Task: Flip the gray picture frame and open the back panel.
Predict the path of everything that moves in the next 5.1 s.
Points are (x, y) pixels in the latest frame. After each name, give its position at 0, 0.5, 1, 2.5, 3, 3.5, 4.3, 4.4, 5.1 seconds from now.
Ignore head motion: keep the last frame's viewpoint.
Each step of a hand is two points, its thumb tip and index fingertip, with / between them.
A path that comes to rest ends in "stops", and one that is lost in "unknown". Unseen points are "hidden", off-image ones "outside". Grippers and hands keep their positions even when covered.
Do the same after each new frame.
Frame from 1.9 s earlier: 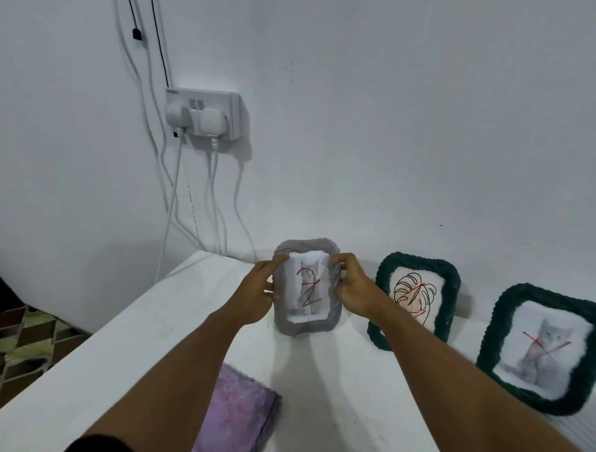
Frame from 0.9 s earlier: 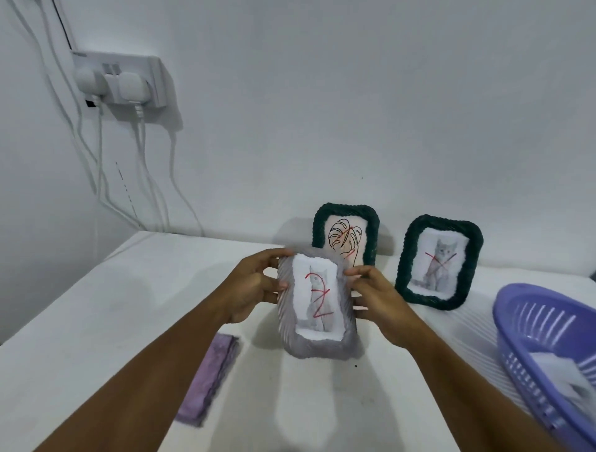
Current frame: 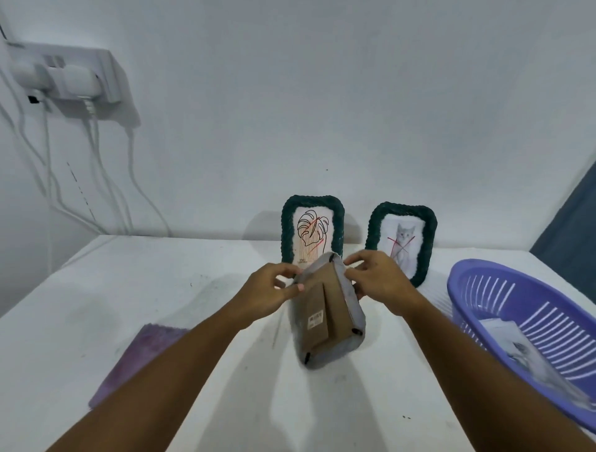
gray picture frame: (328, 310) (318, 354) (318, 353) (317, 352) (317, 354) stops
brown cardboard back panel: (323, 309) (316, 353) (316, 352) (316, 352) (316, 352) (316, 352) (317, 350) (318, 350) (301, 323)
left hand: (304, 283)/(304, 273) (300, 352)/(291, 324) (294, 334)/(289, 314) (296, 381)/(293, 347) (298, 413)/(293, 389) (297, 410)/(299, 392) (340, 346)/(302, 321) (339, 344)/(302, 324) (314, 321)/(286, 307)
right hand: (343, 271)/(343, 265) (347, 328)/(346, 312) (334, 324)/(332, 310) (352, 386)/(351, 362) (351, 407)/(351, 383) (352, 408)/(348, 395) (355, 344)/(346, 333) (355, 344)/(346, 332) (351, 341)/(346, 332)

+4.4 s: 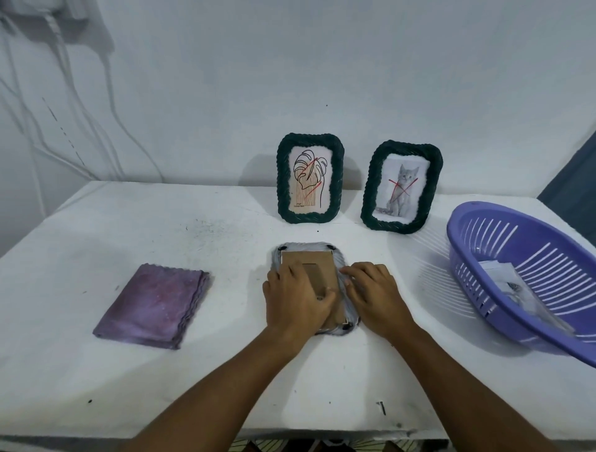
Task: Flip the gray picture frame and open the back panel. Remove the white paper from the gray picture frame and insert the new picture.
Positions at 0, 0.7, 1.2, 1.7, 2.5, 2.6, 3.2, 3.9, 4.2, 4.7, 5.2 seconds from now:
brown cardboard back panel: (312, 287) (294, 260) (231, 288) (228, 292) stops
white paper with cat picture: hidden (315, 288) (315, 288) (308, 284) (308, 280) (312, 269) (392, 266) (451, 289) (445, 292) (439, 293) (439, 293)
white paper with rose picture: (520, 294) (520, 294) (520, 294) (520, 294) (520, 294) (520, 294) (520, 294) (520, 294) (520, 294) (514, 299) (529, 283)
left hand: (332, 281)/(297, 263) (307, 257)/(279, 245) (250, 284)/(225, 281) (277, 283)/(268, 263) (299, 270)/(293, 250) (301, 265)/(295, 244) (379, 267)/(381, 242) (444, 290)/(428, 264) (435, 285)/(427, 257) (481, 251)/(465, 233) (487, 244)/(482, 234)
right hand: (348, 281)/(340, 272) (345, 278)/(341, 271) (319, 275)/(339, 264) (316, 278)/(336, 259) (319, 272)/(322, 256) (325, 260)/(328, 246) (443, 251)/(448, 231) (468, 243)/(466, 224) (477, 239)/(475, 232) (498, 299)/(509, 275) (507, 259)/(516, 265)

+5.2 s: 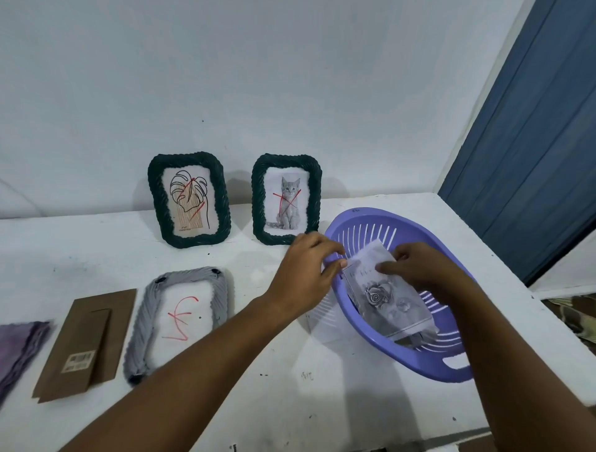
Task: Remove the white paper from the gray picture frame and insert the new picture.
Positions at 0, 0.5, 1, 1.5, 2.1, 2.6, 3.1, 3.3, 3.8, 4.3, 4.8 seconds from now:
white paper with rose picture: (385, 292) (340, 264) (227, 250) (167, 333) (178, 325) (181, 323) (182, 323) stops
left hand: (344, 257)/(343, 246) (344, 235)/(335, 208) (203, 238)/(206, 220) (150, 316)/(152, 299) (163, 308)/(162, 289) (166, 305)/(166, 289) (165, 304)/(158, 283) (164, 305)/(159, 281) (168, 305)/(160, 278) (148, 294)/(140, 275) (102, 344)/(69, 354)
right hand: (376, 266)/(387, 270) (365, 232)/(347, 233) (262, 232)/(261, 213) (194, 308)/(196, 293) (192, 302)/(199, 282) (193, 299)/(200, 277) (197, 302)/(206, 279) (198, 302)/(207, 279) (200, 300)/(209, 278) (204, 293)/(209, 274) (220, 290)/(223, 276)

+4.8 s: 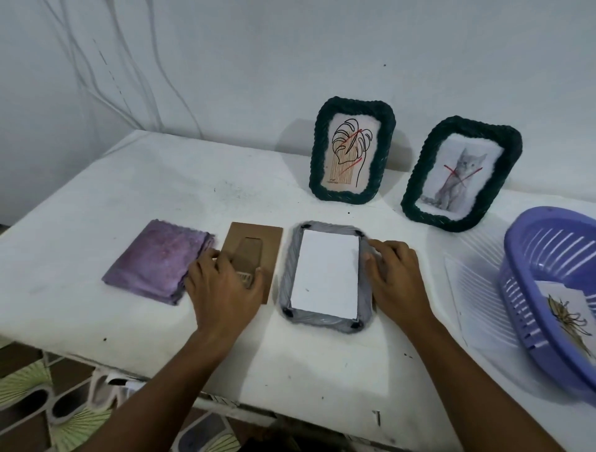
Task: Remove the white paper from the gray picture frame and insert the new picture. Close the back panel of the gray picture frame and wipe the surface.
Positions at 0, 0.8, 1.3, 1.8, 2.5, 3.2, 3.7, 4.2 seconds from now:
brown cardboard back panel: (249, 262) (320, 267) (327, 273) stops
left hand: (259, 270)/(229, 268) (333, 268)/(304, 255) (342, 274)/(310, 263) (344, 276)/(310, 264) (345, 273)/(309, 262) (345, 275)/(310, 263) (345, 267)/(309, 257) (310, 245)/(310, 234)
right hand: (368, 255)/(369, 241) (376, 254)/(371, 242) (375, 257)/(371, 241) (374, 257)/(371, 240) (364, 263)/(369, 240) (363, 266)/(367, 245) (363, 265)/(367, 245) (352, 258)/(356, 237)

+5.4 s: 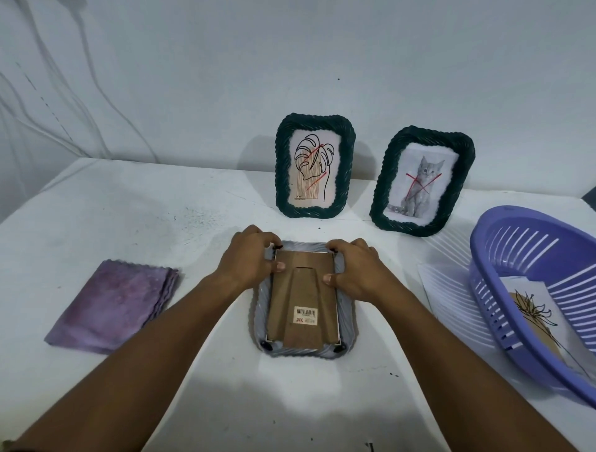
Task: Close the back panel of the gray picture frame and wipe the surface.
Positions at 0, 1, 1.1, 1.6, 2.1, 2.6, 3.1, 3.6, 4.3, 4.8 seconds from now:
gray picture frame: (304, 299) (304, 299) (305, 299) (305, 299) (305, 298) (303, 298) (303, 298) (304, 299) (275, 270) (303, 293)
white paper with rose picture: hidden hidden hidden hidden hidden hidden hidden hidden (266, 270) (298, 291)
left hand: (287, 267)/(282, 243) (286, 264)/(283, 246) (286, 264)/(283, 246) (287, 265)/(283, 246) (286, 264)/(283, 246) (275, 352)/(281, 332) (281, 342)/(272, 338) (298, 290)/(304, 281) (258, 228)/(270, 232) (268, 269)/(268, 278)
right hand: (321, 274)/(327, 241) (320, 278)/(322, 247) (320, 277)/(322, 246) (321, 274)/(325, 244) (322, 276)/(325, 246) (334, 340)/(321, 309) (327, 348)/(324, 323) (339, 287)/(343, 270) (320, 258)/(319, 239) (342, 284)/(343, 262)

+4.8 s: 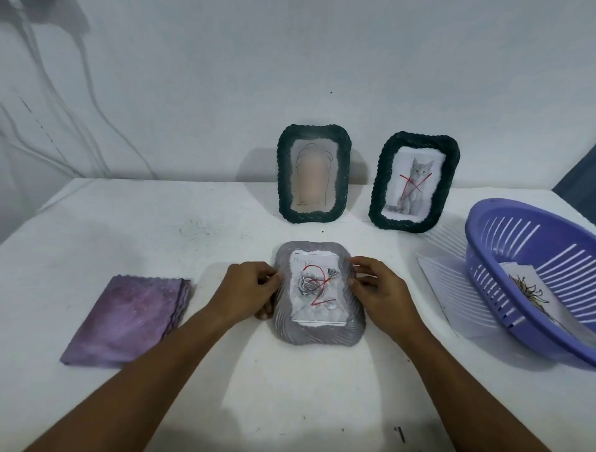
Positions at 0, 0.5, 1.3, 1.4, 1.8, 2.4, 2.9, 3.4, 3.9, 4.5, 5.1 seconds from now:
white paper with rose picture: (317, 288) (318, 289) (314, 299) (314, 299) (314, 299) (309, 290) (301, 298) (309, 291) (313, 290) (306, 306) (312, 265)
purple cloth: (126, 318) (126, 318) (249, 293) (287, 289) (390, 282) (343, 282) (323, 267) (318, 252) (316, 249) (308, 262) (311, 294)
left hand: (281, 272)/(282, 281) (211, 286)/(197, 273) (251, 235)/(247, 261) (287, 230)/(289, 249) (305, 253)/(302, 238) (294, 308)/(292, 259) (291, 303)/(293, 260) (290, 303)/(290, 257) (292, 305)/(291, 258) (292, 305)/(292, 264) (292, 306)/(292, 258)
right hand: (352, 281)/(351, 261) (348, 273)/(350, 259) (306, 283)/(299, 267) (317, 276)/(303, 266) (400, 261)/(380, 248) (331, 295)/(334, 264) (309, 284)/(309, 260) (315, 268)/(309, 249) (320, 265)/(312, 247) (303, 286)/(298, 279) (311, 300)/(298, 299)

